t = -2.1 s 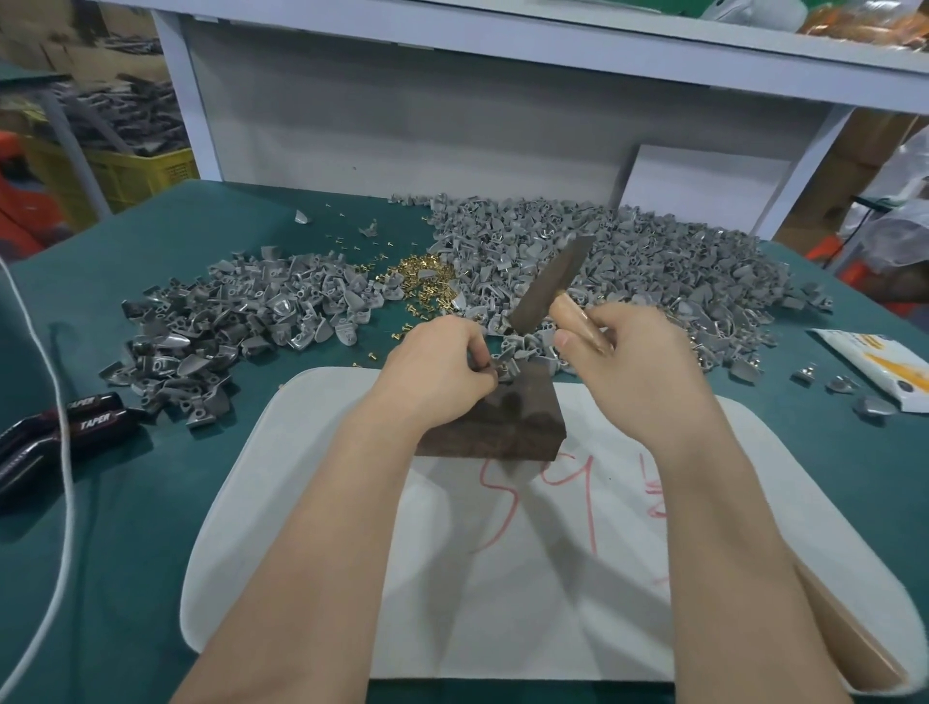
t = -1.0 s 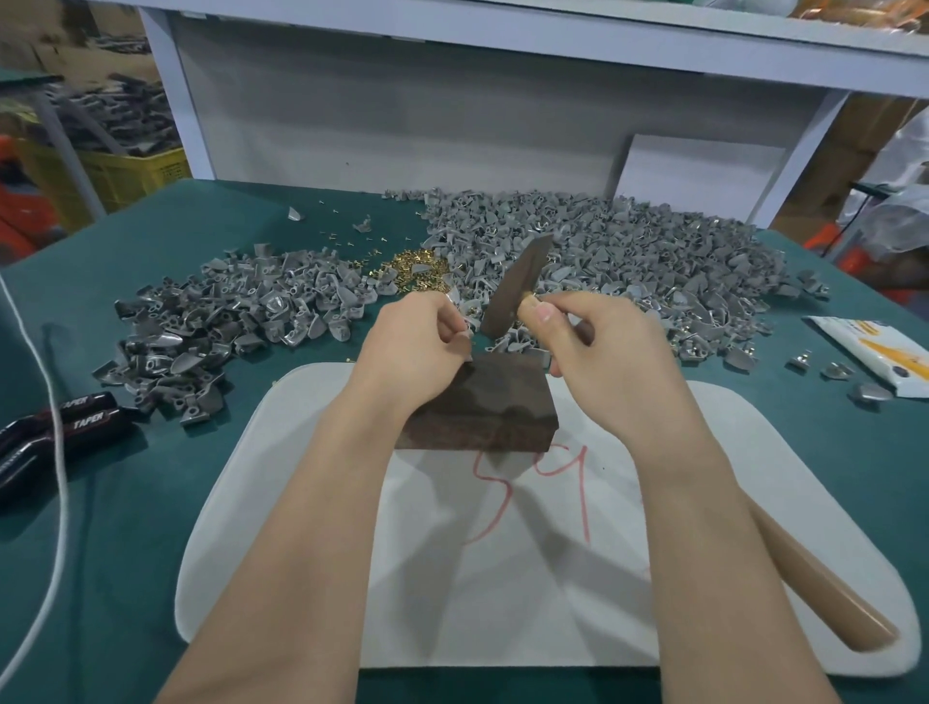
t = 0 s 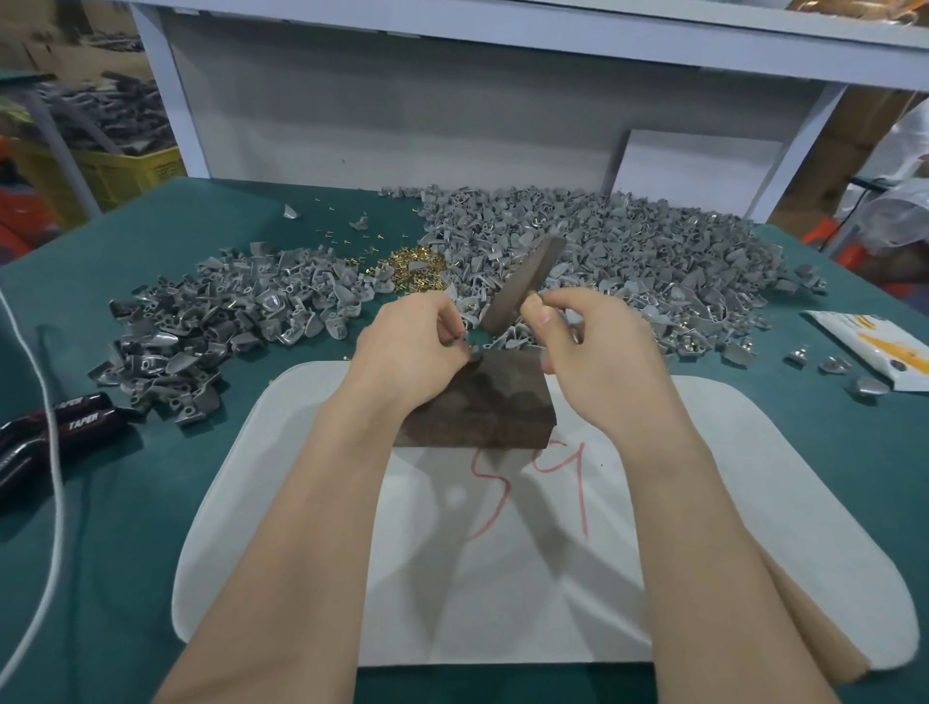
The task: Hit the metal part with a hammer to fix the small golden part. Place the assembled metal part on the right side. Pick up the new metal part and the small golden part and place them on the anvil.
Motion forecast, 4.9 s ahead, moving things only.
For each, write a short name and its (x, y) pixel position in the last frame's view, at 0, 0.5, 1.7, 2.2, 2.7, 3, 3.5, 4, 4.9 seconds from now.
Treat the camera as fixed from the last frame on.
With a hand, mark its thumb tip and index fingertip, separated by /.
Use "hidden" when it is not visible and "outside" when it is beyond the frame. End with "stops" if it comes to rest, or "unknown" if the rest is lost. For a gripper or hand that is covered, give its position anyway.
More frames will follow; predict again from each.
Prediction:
wooden-handled hammer: (523, 293) (513, 288) (537, 283) (560, 342) (761, 585) stops
left hand: (466, 341)/(465, 333) (463, 341)/(463, 339) (468, 345)/(458, 345) (465, 352)/(465, 353) (469, 355)/(463, 357) (469, 354)/(467, 353) (481, 358)/(479, 356) stops
right hand: (538, 295)/(521, 303) (530, 294)/(521, 291) (549, 288)/(537, 290) (577, 340)/(574, 377) (473, 361)/(495, 366) (488, 355)/(489, 360) (518, 325)/(504, 323) (489, 350)/(482, 354) (497, 346)/(484, 353)

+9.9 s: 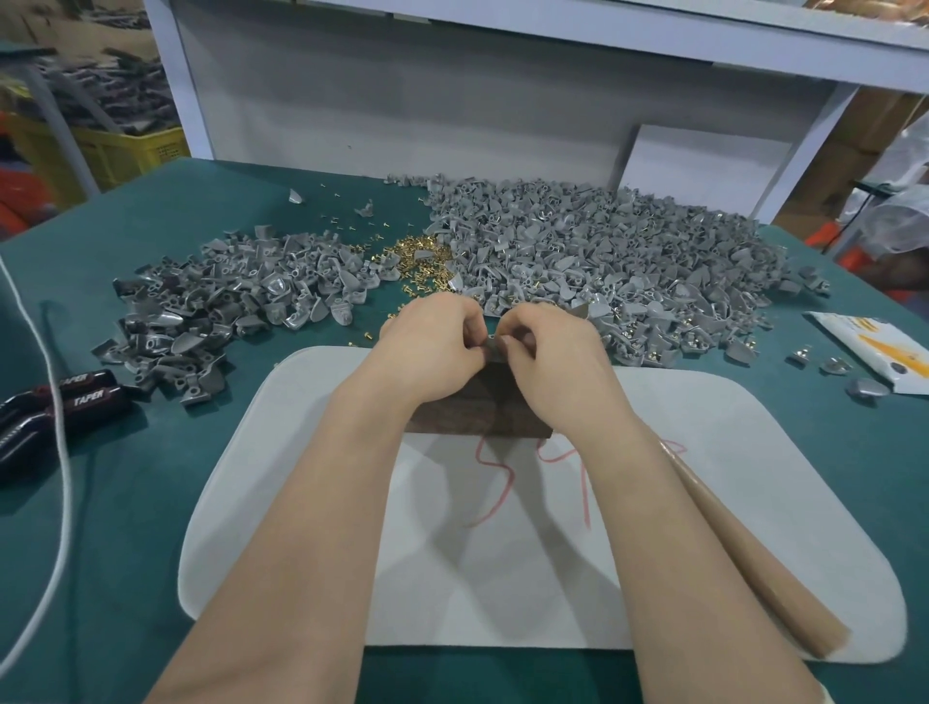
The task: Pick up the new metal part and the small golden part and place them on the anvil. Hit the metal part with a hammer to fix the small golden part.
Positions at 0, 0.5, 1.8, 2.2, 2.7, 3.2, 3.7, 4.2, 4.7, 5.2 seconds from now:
wooden-handled hammer: (755, 556) (755, 556) (580, 267) (597, 276) (565, 316) (573, 292) (580, 280) (574, 300) (568, 294) (578, 292)
small gray metal part: (493, 348) (497, 347) (495, 345) (496, 345) (491, 348) (495, 346) (494, 344) (486, 329) (489, 338) (483, 327)
left hand: (497, 347)/(486, 348) (489, 347)/(486, 348) (482, 342)/(477, 343) (484, 343)/(477, 346) (483, 344)/(474, 345) (483, 343)/(477, 345) (483, 340)/(479, 340) (478, 332)/(480, 321) (474, 338)/(478, 334) (474, 327)/(477, 319)
right hand: (507, 335)/(497, 333) (505, 337)/(492, 333) (583, 304)/(568, 248) (590, 309)/(568, 260) (567, 339)/(532, 298) (577, 317)/(552, 266) (586, 304)/(568, 258) (580, 318)/(559, 270) (573, 313)/(553, 263) (581, 313)/(567, 272)

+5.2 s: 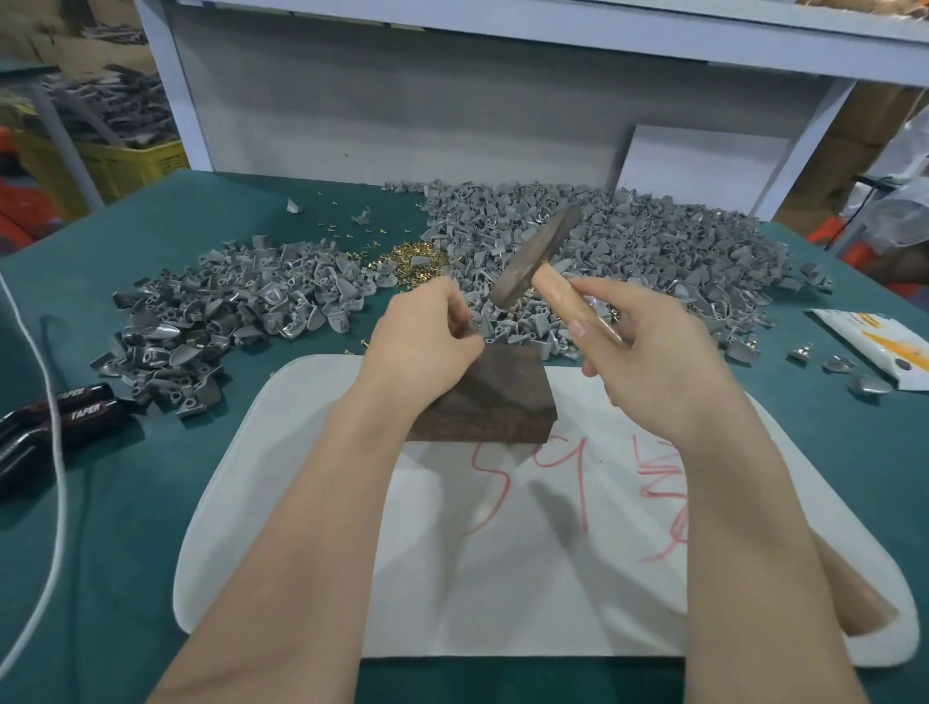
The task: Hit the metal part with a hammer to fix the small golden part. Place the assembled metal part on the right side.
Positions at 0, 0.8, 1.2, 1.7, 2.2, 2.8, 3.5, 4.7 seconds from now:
wooden-handled hammer: (563, 299) (531, 325) (526, 324) (529, 322) (545, 320) (527, 322) (561, 328) (728, 491)
small gray metal part: (478, 332) (481, 339) (480, 338) (482, 339) (479, 339) (480, 341) (485, 341) (493, 357)
left hand: (469, 333)/(471, 325) (478, 330)/(476, 336) (473, 330)/(475, 335) (474, 328)/(475, 334) (475, 333)/(471, 328) (478, 332)/(471, 330) (475, 332)/(469, 328) (505, 361)/(493, 357)
right hand: (575, 317)/(560, 276) (544, 341)/(521, 295) (540, 340)/(517, 288) (551, 342)/(525, 293) (561, 334)/(539, 291) (547, 335)/(521, 292) (567, 337)/(556, 316) (509, 351)/(498, 344)

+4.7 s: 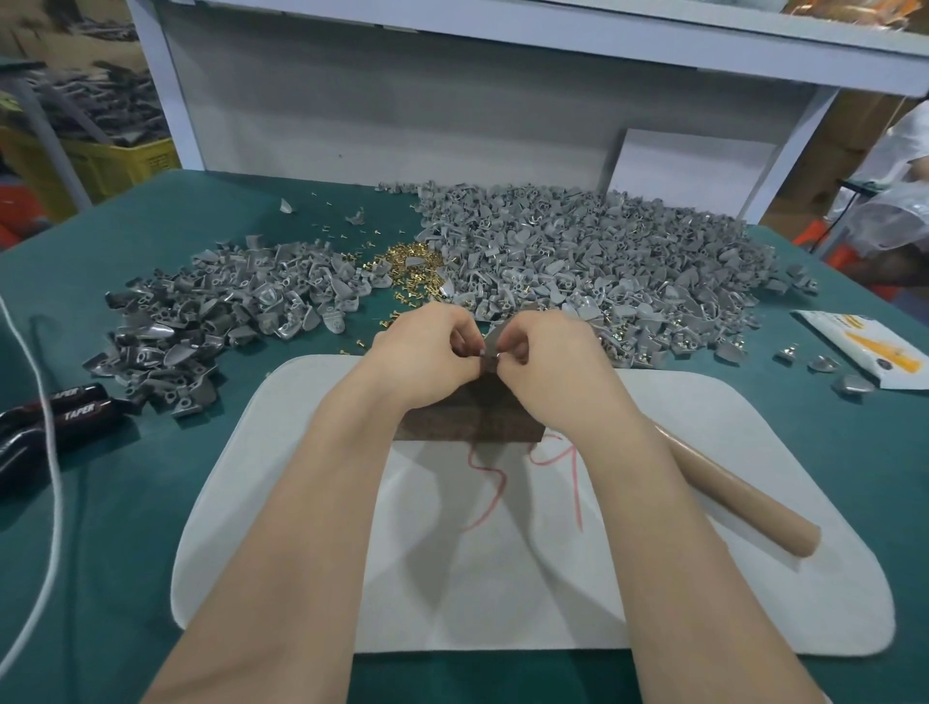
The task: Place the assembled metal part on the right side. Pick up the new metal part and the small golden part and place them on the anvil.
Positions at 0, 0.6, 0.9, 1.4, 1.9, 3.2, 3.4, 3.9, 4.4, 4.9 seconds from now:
right hand: (504, 351)/(492, 344) (507, 346)/(508, 342) (515, 331)/(491, 328) (511, 343)/(482, 312) (508, 342)/(489, 311) (502, 341)/(491, 342) (505, 344)/(490, 345) (498, 341)/(488, 345) stops

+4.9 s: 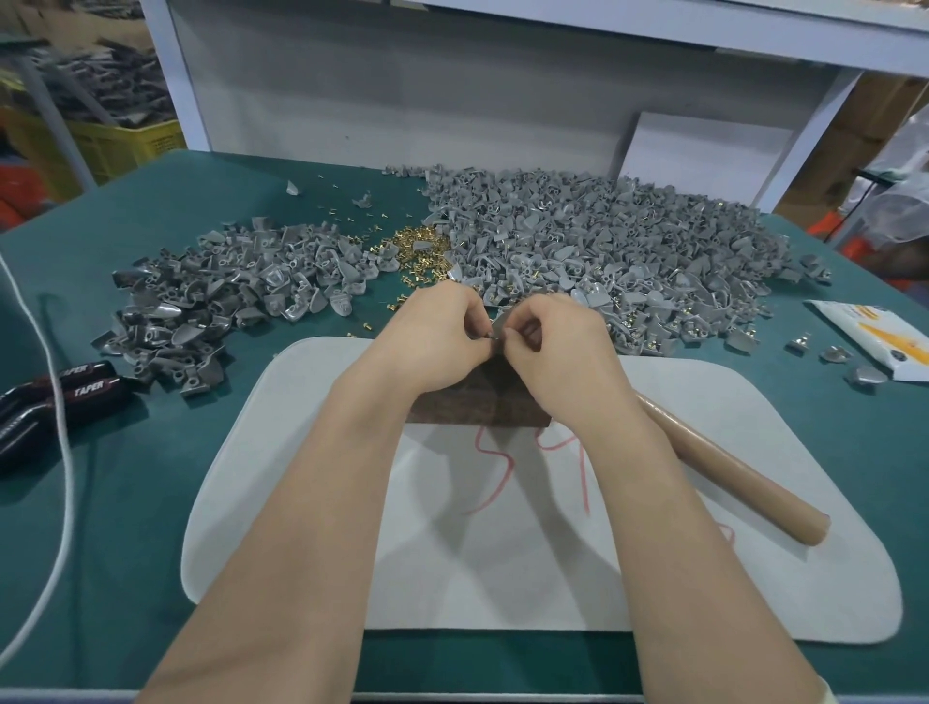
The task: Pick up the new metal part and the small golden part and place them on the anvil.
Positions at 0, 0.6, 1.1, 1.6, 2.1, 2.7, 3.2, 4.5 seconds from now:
right hand: (506, 327)/(502, 330) (508, 327)/(502, 333) (508, 326)/(498, 333) (590, 312)/(585, 315) (541, 325)/(544, 316) (506, 332)/(498, 333) (512, 329)/(506, 333) (529, 329)/(505, 325)

